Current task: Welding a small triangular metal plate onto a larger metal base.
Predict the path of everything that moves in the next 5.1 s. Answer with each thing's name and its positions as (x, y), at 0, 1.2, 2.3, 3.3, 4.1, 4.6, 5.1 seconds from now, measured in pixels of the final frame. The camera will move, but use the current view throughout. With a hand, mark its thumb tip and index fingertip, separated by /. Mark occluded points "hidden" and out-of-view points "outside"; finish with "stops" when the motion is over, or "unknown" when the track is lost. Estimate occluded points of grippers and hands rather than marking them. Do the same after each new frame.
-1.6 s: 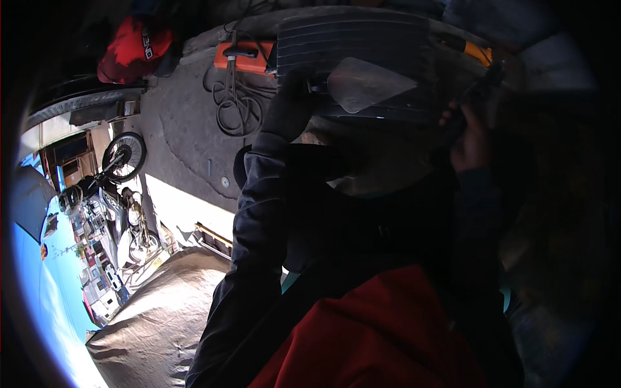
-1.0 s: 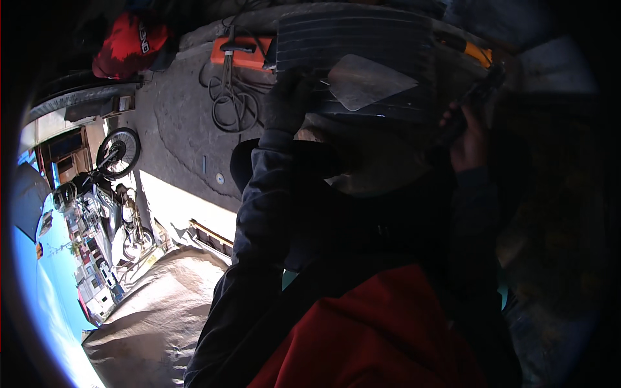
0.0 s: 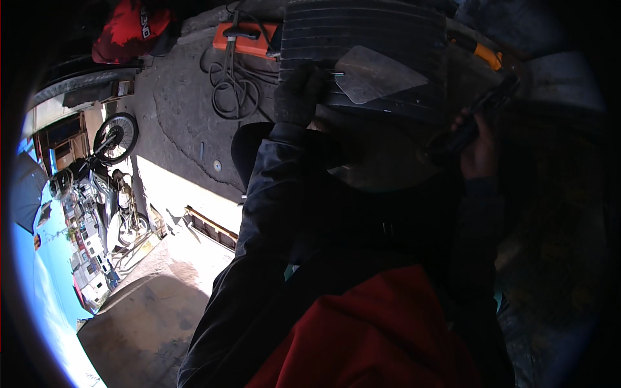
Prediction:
welding electrode holder with electrode: (482, 113) (482, 181) (474, 160) (531, 219) (537, 198) (534, 194) (534, 193)
left hand: (320, 76)/(315, 69) (327, 88)/(317, 76) (357, 114)/(328, 78) (319, 83)/(314, 74) (317, 78)/(311, 69) stops
right hand: (479, 107)/(476, 103) (472, 165)/(460, 155) (454, 173)/(454, 158) (497, 228)/(515, 205) (526, 194)/(518, 205) (522, 195)/(516, 194) (524, 195)/(516, 194)

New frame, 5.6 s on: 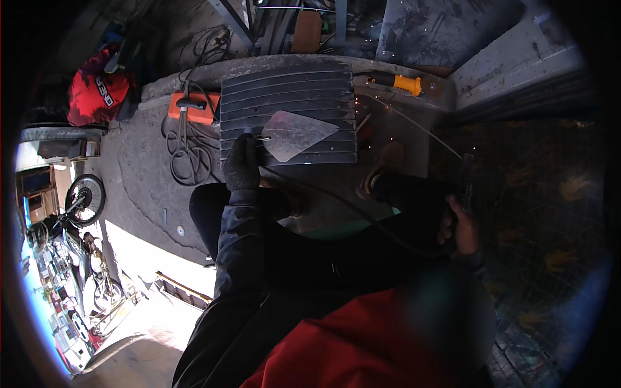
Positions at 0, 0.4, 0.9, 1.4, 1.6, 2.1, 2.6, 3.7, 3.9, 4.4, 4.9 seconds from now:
welding electrode holder with electrode: (466, 194) (461, 192) (466, 194) (464, 189) (471, 197) (444, 216) (452, 206) (459, 225) (457, 223) (452, 222) (439, 224)
left hand: (252, 143)/(248, 137) (251, 143)/(247, 138) (253, 142)/(248, 135) (255, 141)/(249, 135) (255, 142)/(250, 136) (253, 145)/(248, 139) (254, 148)/(248, 142) (282, 172)/(253, 144) (278, 170)/(250, 144) (258, 152)/(252, 143) (250, 146)/(247, 139)
right hand: (453, 197)/(449, 201) (450, 198)/(447, 202) (453, 198)/(447, 200) (454, 194)/(448, 198) (456, 203)/(447, 205) (426, 239)/(427, 230) (428, 235)/(427, 223) (451, 235)/(448, 227) (447, 237)/(448, 229) (434, 242)/(425, 239) (420, 235)/(416, 224)

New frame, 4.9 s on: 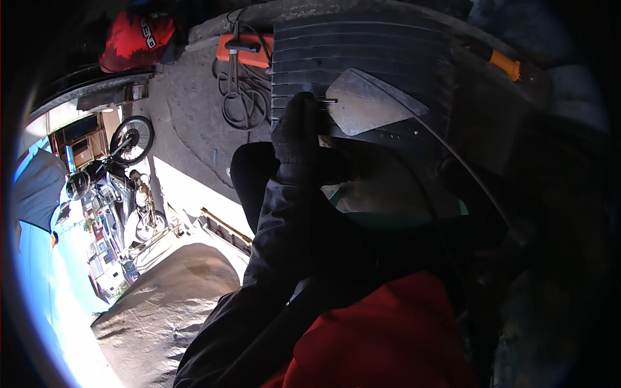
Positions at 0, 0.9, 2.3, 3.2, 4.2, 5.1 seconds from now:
welding electrode holder with electrode: (505, 258) (485, 228) (482, 226) (484, 220) (500, 235) (497, 235)
right hand: (482, 262)/(482, 246) (470, 256)/(478, 225) (467, 255)/(475, 227) (470, 249)/(474, 226) (473, 262)/(483, 235) (480, 257)/(482, 240)

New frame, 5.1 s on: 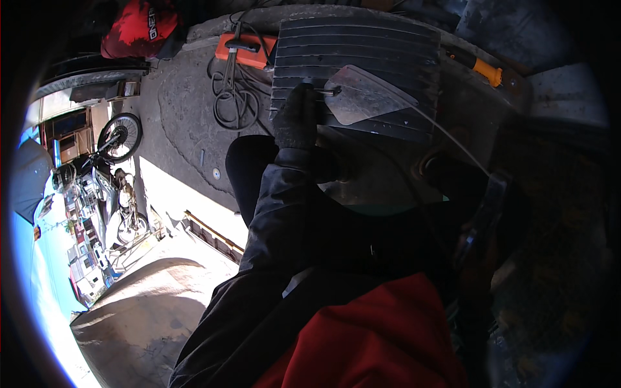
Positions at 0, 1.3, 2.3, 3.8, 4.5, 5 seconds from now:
welding electrode holder with electrode: (486, 215) (501, 205) (472, 207) stops
right hand: (472, 237)/(471, 223) (482, 226)/(478, 216) (459, 236)/(467, 214) (459, 235)/(459, 220) (461, 234)/(468, 211) (460, 232)/(466, 211)

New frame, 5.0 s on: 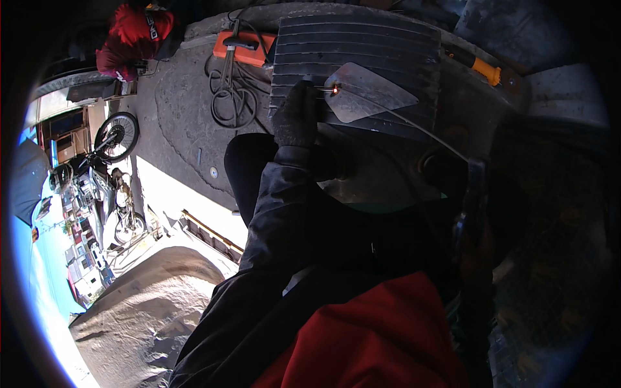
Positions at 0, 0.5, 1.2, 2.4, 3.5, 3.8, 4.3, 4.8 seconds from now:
kite-shaped metal trowel plate: (366, 93) (366, 93) (356, 97) (356, 96) (321, 95) (321, 91) (335, 122) (351, 158)
short bent metal rod: (325, 89) (325, 89) (323, 78) (323, 69) (307, 64) (305, 59) (326, 82) (367, 125)
welding electrode holder with electrode: (472, 202) (476, 198) (517, 197) (498, 179) (485, 168) (483, 163) (480, 158) (473, 155)
left hand: (313, 94)/(306, 84) (313, 94)/(306, 84) (290, 89)/(289, 84) (387, 129)/(384, 130) (325, 114)/(341, 105) (331, 114)/(337, 102) (331, 143)/(324, 124) (331, 176)/(319, 143)
right hand: (459, 230)/(465, 209) (462, 226)/(467, 203) (500, 207)/(489, 202) (483, 190)/(473, 181) (471, 183)/(462, 174) (467, 177)/(459, 171) (468, 168)/(459, 164) (460, 165)/(452, 160)

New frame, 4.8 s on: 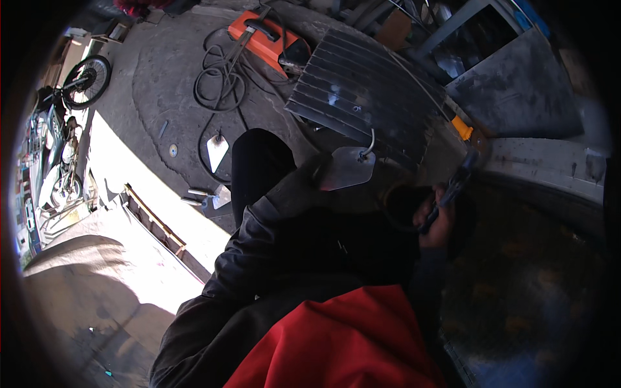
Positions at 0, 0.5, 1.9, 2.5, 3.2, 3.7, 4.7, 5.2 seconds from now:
kite-shaped metal trowel plate: (347, 169) (344, 170) (343, 166) (347, 139) (366, 141) (366, 141) (362, 117) (359, 117)
short bent metal rod: (372, 145) (372, 143) (366, 136) (363, 110) (365, 106) (364, 105) (358, 92) (358, 85)
left hand: (328, 180)/(322, 148) (329, 187)/(339, 168) (328, 183)/(333, 167) (350, 171)/(337, 148) (356, 158)/(352, 135) (353, 143)/(363, 131) (338, 122)/(350, 119) (342, 124)/(349, 118)

